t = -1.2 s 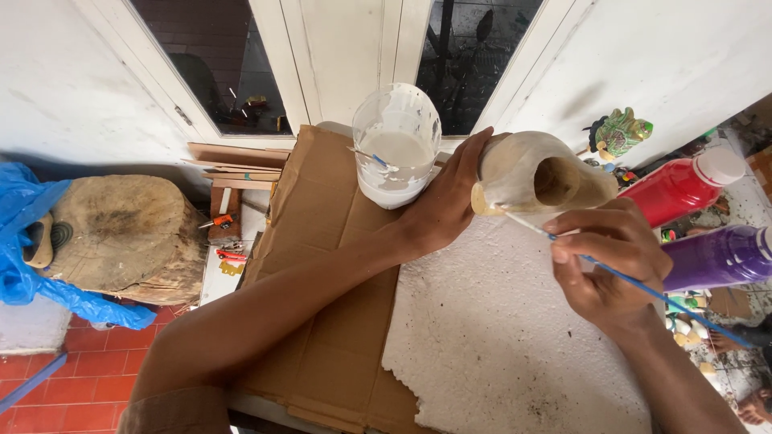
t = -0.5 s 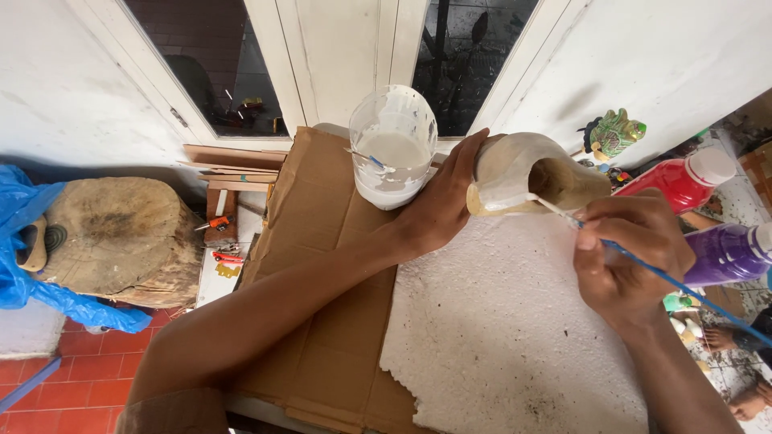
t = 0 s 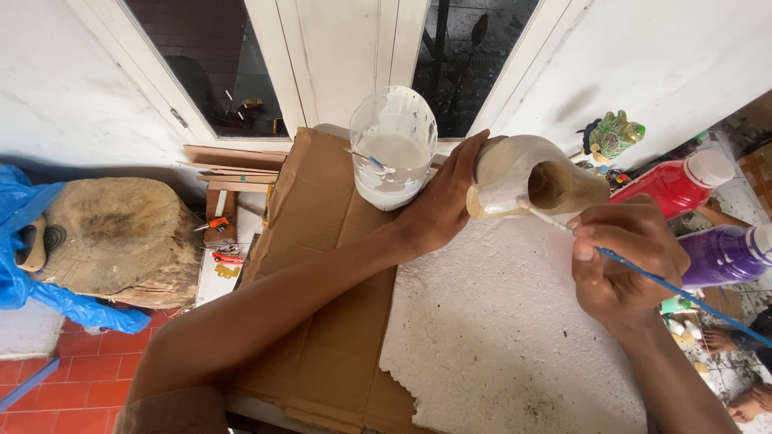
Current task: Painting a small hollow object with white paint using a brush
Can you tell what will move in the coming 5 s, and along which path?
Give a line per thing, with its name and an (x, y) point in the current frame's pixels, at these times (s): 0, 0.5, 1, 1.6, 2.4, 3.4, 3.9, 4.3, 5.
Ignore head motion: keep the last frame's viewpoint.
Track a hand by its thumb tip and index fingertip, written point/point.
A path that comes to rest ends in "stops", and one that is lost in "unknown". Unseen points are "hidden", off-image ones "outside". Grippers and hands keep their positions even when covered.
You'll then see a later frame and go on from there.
long blue paintbrush: (639, 271) (614, 274) (638, 278) (627, 275) (645, 279) (605, 280) (610, 293) (655, 275) (620, 286)
right hand: (583, 238)/(588, 235) (551, 235)/(558, 238) (574, 247)/(576, 243) (568, 230)/(572, 240) (579, 241)/(583, 242) (543, 241)/(543, 243) (542, 258)/(543, 257) (597, 238)/(593, 234) (553, 247)/(559, 247)

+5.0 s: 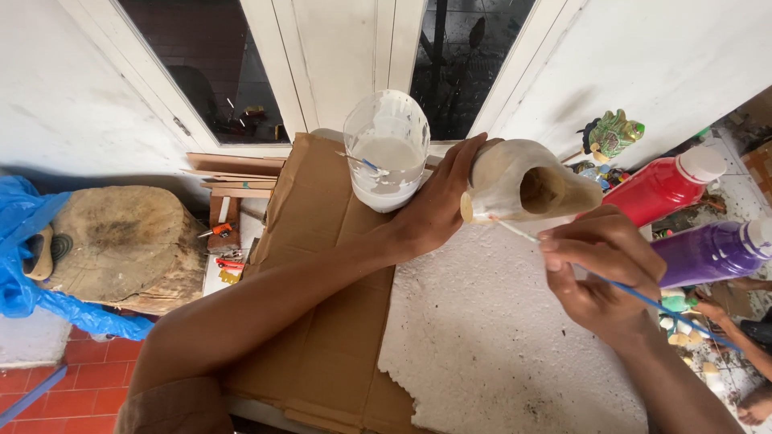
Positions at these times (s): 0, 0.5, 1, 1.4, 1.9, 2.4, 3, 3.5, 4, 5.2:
hollow wooden carving: (528, 182) (528, 183) (528, 183) (526, 181) (527, 181) (529, 180) (529, 177) (550, 171) (542, 182) (517, 195)
long blue paintbrush: (612, 283) (628, 281) (631, 284) (635, 273) (648, 271) (618, 265) (666, 257) (694, 291) (692, 267) (393, 126)
left hand: (476, 201)/(483, 137) (475, 202)/(483, 137) (475, 203)/(483, 139) (471, 204)/(482, 136) (478, 203)/(482, 137) (475, 200)/(483, 136) (480, 199)/(483, 135) (515, 217)/(515, 153) (507, 227)/(511, 184) (499, 226)/(491, 188)
right hand: (545, 246)/(551, 246) (562, 239)/(565, 242) (558, 243)/(563, 246) (578, 229)/(568, 233) (584, 236)/(579, 230) (554, 227)/(557, 231) (626, 226)/(638, 235) (670, 271)/(696, 279) (658, 245)/(674, 250) (401, 130)/(402, 142)

